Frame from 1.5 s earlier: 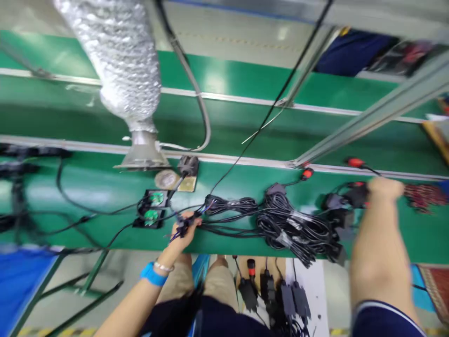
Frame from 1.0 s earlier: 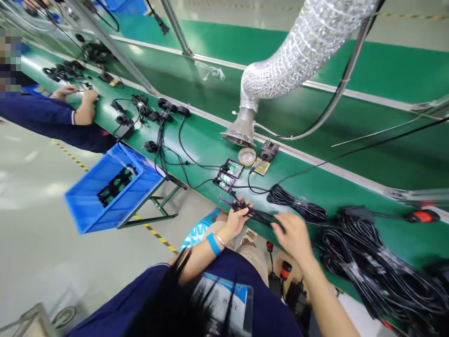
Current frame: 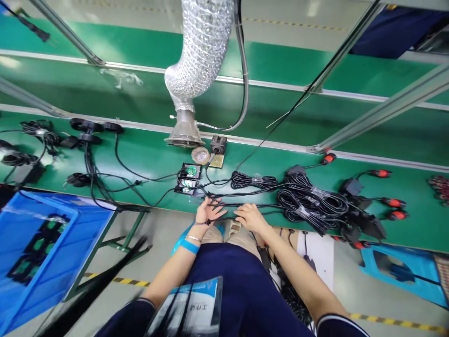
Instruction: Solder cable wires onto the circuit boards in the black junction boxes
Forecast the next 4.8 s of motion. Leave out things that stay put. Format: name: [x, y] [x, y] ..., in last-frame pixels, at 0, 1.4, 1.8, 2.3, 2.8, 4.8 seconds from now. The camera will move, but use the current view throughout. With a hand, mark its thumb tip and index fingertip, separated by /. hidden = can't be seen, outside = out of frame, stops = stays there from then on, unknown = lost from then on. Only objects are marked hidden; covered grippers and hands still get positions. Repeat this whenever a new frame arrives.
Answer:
bunch of black cables with stripped ends: [235, 208] [247, 208] [242, 207] [241, 206] [210, 201] [215, 209]
black cable with adapter and red connector: [365, 175] [335, 190] [313, 218] [297, 183] [283, 153] hidden
left hand: [211, 197]/[218, 197] [205, 198]/[210, 198] [200, 202]/[207, 202] [203, 202]/[201, 194] [173, 187]/[183, 189] [180, 188]/[183, 190]
right hand: [238, 215]/[239, 207] [310, 205]/[307, 196] [252, 203]/[256, 209] [209, 212]/[213, 207] [219, 195]/[223, 191] unknown

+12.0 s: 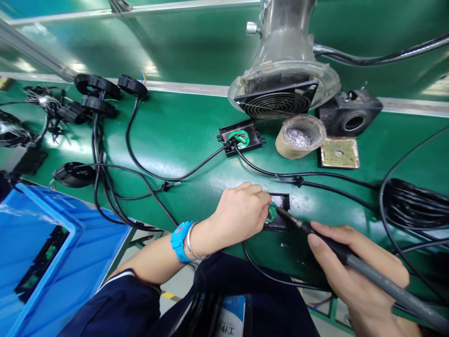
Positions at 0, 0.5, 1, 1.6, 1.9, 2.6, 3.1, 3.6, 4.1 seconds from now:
soldering iron: [344, 254] [343, 252] [342, 254] [333, 266] [336, 279] [323, 250] [349, 287] [329, 273] [327, 285]
right hand: [313, 234]/[314, 225] [314, 230]/[316, 227] [314, 233]/[315, 229] [305, 238]/[308, 237] [307, 248]/[310, 246] [306, 235]/[306, 219] [313, 254]/[317, 241] [304, 249]/[304, 240] [304, 255]/[307, 247]

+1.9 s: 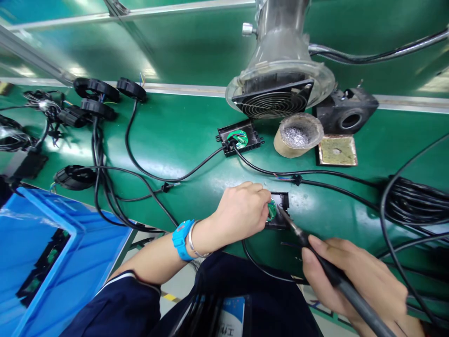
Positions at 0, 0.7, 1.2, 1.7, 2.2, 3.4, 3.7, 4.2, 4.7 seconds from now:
soldering iron: [334, 275] [323, 248] [346, 282] [327, 269] [326, 281] [311, 247] [311, 249] [348, 286] [333, 277]
right hand: [305, 245]/[308, 243] [304, 233]/[304, 217] [312, 251]/[315, 238] [303, 246]/[303, 238] [303, 252]/[305, 244] [292, 227]/[292, 214] [292, 227]/[293, 214] [317, 258]/[317, 232] [306, 257]/[298, 237]

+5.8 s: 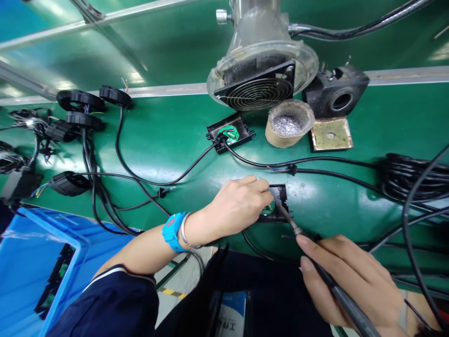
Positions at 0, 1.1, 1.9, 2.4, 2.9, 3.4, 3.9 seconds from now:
soldering iron: [333, 285] [330, 277] [329, 265] [327, 265] [355, 274] [377, 280] outside
left hand: [264, 199]/[263, 203] [263, 198]/[264, 203] [261, 199]/[263, 200] [262, 199]/[264, 201] [262, 200]/[264, 200] [257, 198]/[265, 193] [233, 225]/[252, 193]
right hand: [308, 252]/[298, 240] [310, 249]/[300, 235] [303, 242]/[295, 225] [304, 243]/[298, 228] [318, 244]/[319, 227] [333, 243]/[342, 229] [393, 190]/[410, 167]

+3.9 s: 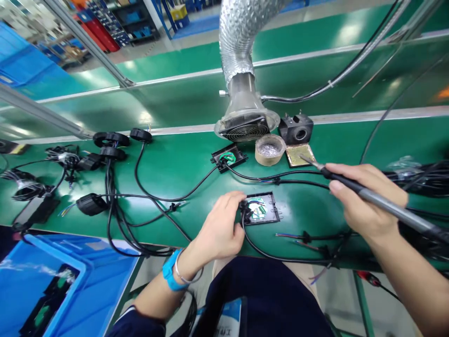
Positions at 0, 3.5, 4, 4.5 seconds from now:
black junction box with green circuit board: [260, 209] hidden hidden [250, 210]
soldering iron: [365, 193] hidden hidden [391, 177]

